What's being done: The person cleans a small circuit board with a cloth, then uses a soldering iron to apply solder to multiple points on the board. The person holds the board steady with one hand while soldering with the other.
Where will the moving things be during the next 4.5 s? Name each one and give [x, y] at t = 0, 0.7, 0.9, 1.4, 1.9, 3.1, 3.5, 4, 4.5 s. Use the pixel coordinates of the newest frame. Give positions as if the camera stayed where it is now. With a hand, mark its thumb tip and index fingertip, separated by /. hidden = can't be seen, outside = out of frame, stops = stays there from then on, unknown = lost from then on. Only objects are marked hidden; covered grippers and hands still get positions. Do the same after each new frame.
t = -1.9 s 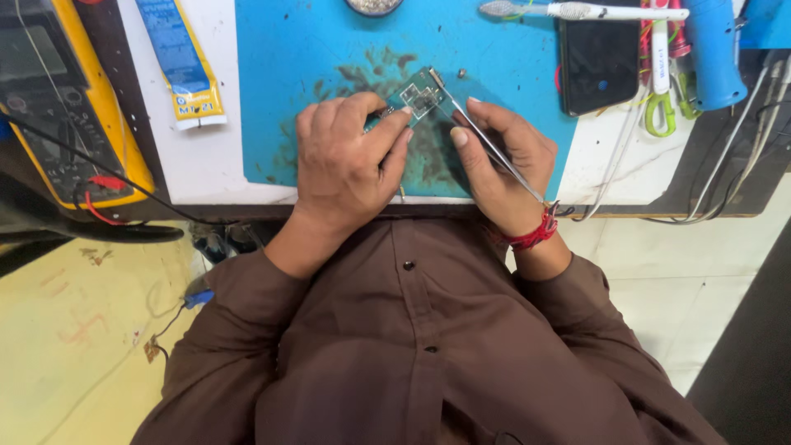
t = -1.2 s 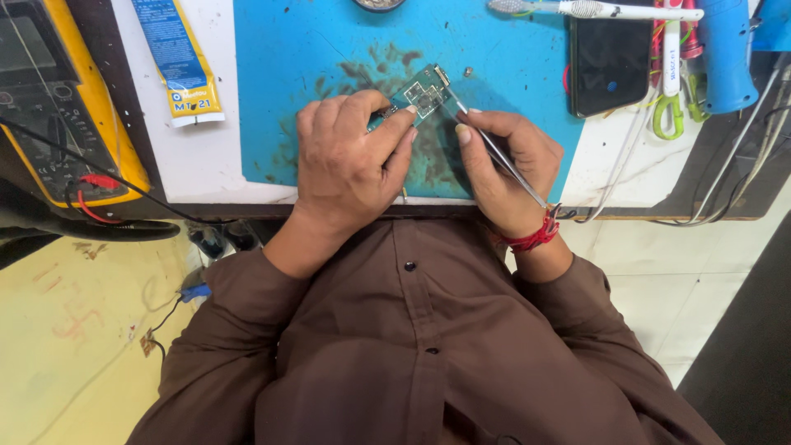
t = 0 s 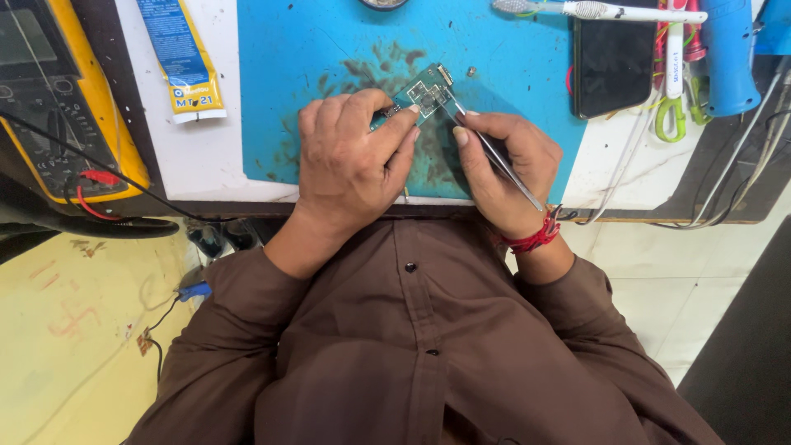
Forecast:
small green circuit board: [413, 101] [409, 102] [410, 101] [408, 102] [411, 101] [446, 148] stops
metal tweezers: [497, 152] [494, 150] [493, 152] [492, 144] [496, 146] [508, 142] [508, 146] [598, 171] [533, 146]
stained pale yellow cloth: hidden hidden hidden hidden hidden hidden hidden [427, 156] [411, 222]
left hand: [414, 132]/[413, 107] [411, 133]/[410, 108] [411, 133]/[410, 108] [411, 132]/[410, 108] [411, 132]/[410, 107] [419, 104]/[412, 85] unknown
right hand: [461, 130]/[470, 117] [461, 127]/[471, 116] [461, 126]/[469, 116] [462, 123]/[471, 112] [460, 127]/[470, 114] [481, 134]/[501, 109] [482, 135]/[502, 112] [571, 171]/[583, 137] [521, 158]/[507, 129]

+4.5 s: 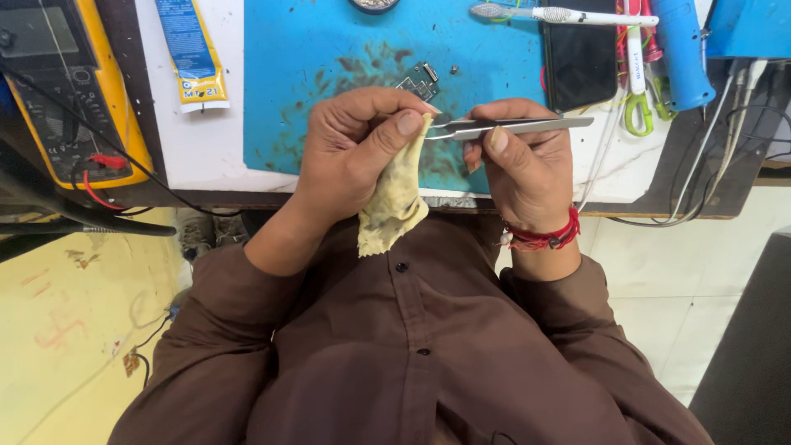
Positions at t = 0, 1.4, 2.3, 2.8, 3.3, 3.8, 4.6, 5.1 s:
small green circuit board: [414, 85] [414, 85] [414, 85] [414, 85] [381, 66] [379, 64] [386, 63] [387, 68]
metal tweezers: [509, 126] [455, 185] [446, 226] [536, 124] [482, 129] [487, 123] [490, 115] [487, 115]
stained pale yellow cloth: [395, 195] [422, 178] [454, 171] [547, 107] [469, 125] [480, 117] [483, 109] [480, 109]
left hand: [408, 123]/[423, 116] [426, 182]/[420, 177] [448, 210]/[446, 186] [424, 129]/[422, 106] [402, 114]/[404, 91] stops
right hand: [498, 135]/[485, 112] [449, 182]/[455, 169] [458, 196]/[449, 158] [479, 109]/[485, 96] [429, 103]/[441, 96] [436, 94]/[449, 90] stops

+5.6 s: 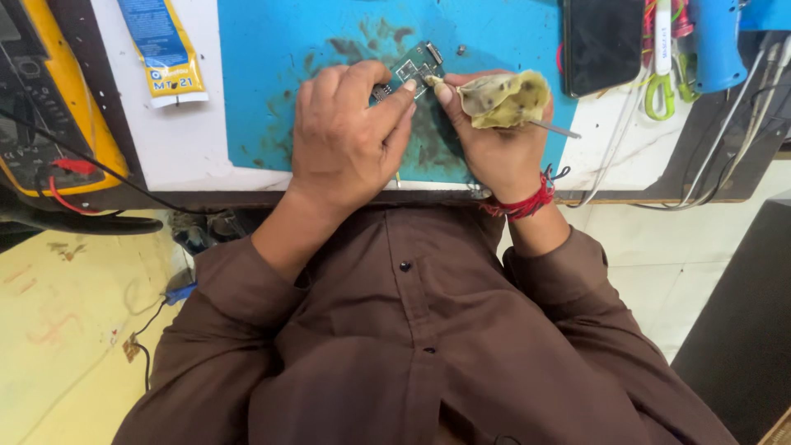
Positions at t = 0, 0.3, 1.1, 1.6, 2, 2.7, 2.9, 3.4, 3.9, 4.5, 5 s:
small green circuit board: [407, 74] [406, 72] [402, 76] [401, 76] [398, 76] [403, 78] [404, 83] [410, 94] [410, 94] [418, 97] [407, 89]
metal tweezers: [507, 111] [507, 110] [512, 105] [503, 112] [502, 111] [499, 110] [498, 110] [517, 125] [579, 124] [546, 121] [550, 82]
stained pale yellow cloth: [501, 99] [501, 100] [503, 98] [494, 103] [494, 102] [484, 99] [483, 105] [508, 110] [413, 167] [276, 72] [276, 72]
left hand: [412, 113]/[413, 90] [412, 111]/[413, 87] [411, 113]/[412, 91] [411, 112]/[412, 87] [411, 110]/[411, 88] [409, 112]/[411, 92] [410, 113]/[412, 91] [416, 129]/[414, 104] [378, 192]/[365, 193] [412, 136]/[391, 103] [407, 118]/[403, 86]
right hand: [441, 96]/[457, 89] [440, 92]/[453, 86] [443, 89]/[456, 84] [445, 82]/[459, 77] [437, 86]/[454, 85] [438, 76]/[448, 74] [437, 80]/[446, 77] [438, 124]/[450, 109] [642, 134]/[551, 117] [550, 86]/[569, 54] [494, 68]/[481, 54]

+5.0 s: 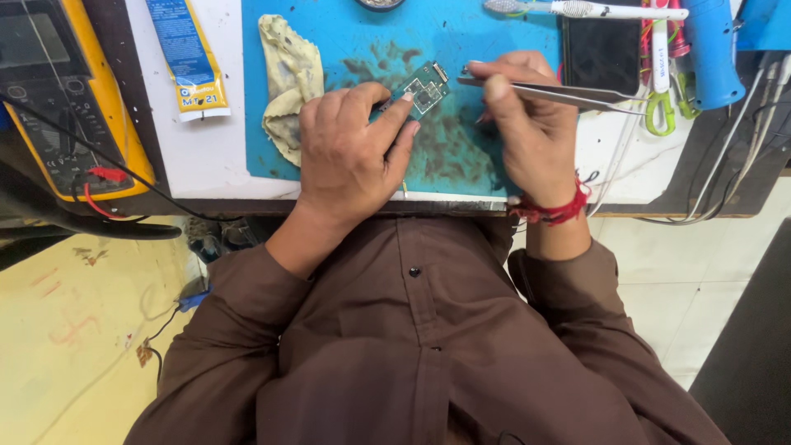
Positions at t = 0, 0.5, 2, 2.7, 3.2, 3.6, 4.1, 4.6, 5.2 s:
metal tweezers: [551, 93] [521, 54] [516, 59] [521, 55] [518, 57] [523, 57] [517, 60] [525, 59] [524, 60]
right hand: [496, 79]/[484, 67] [452, 69]/[460, 64] [450, 69]/[459, 65] stops

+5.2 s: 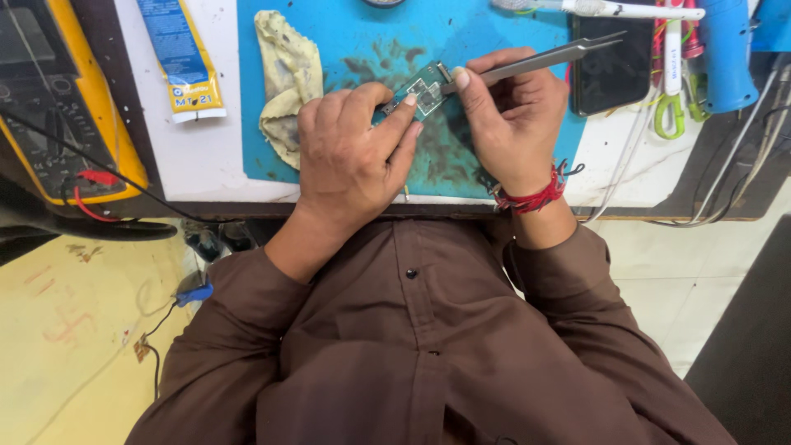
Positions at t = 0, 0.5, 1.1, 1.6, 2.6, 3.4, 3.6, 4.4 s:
metal tweezers: [533, 63] [532, 66] [533, 68] [525, 66] [535, 100] [519, 121] [555, 92] [532, 30]
left hand: [417, 127]/[413, 97] [416, 128]/[413, 98] [416, 128]/[412, 98] [416, 128]/[411, 96] [422, 144]/[412, 111] [400, 151]/[398, 142] [404, 139]/[393, 128] [420, 142]/[394, 93]
right hand: [459, 74]/[470, 72] [457, 75]/[468, 73] [456, 75]/[467, 73] [453, 74]/[461, 72] [472, 121]/[492, 101] [472, 134]/[486, 118] [513, 90]/[516, 87] [527, 72]/[539, 43]

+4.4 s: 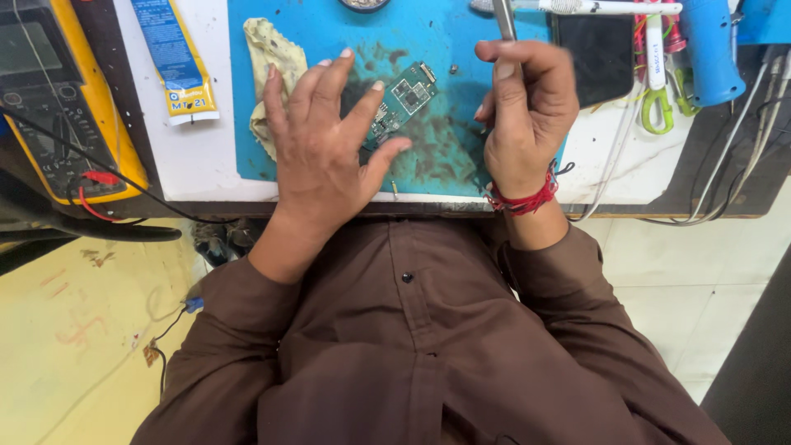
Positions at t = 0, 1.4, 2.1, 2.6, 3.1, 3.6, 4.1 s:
small green circuit board: [398, 104] [398, 104] [398, 104] [393, 76] [383, 59] stops
metal tweezers: [504, 22] [457, 24] stops
dark soldering iron: hidden hidden [568, 151] [532, 210] [542, 209] [556, 186] [509, 214]
right hand: [502, 64]/[511, 35] [465, 88]/[491, 63] [539, 107]/[546, 97] [508, 178]/[495, 165] [509, 177]/[515, 159] [532, 149]/[536, 139] [508, 199]/[492, 186]

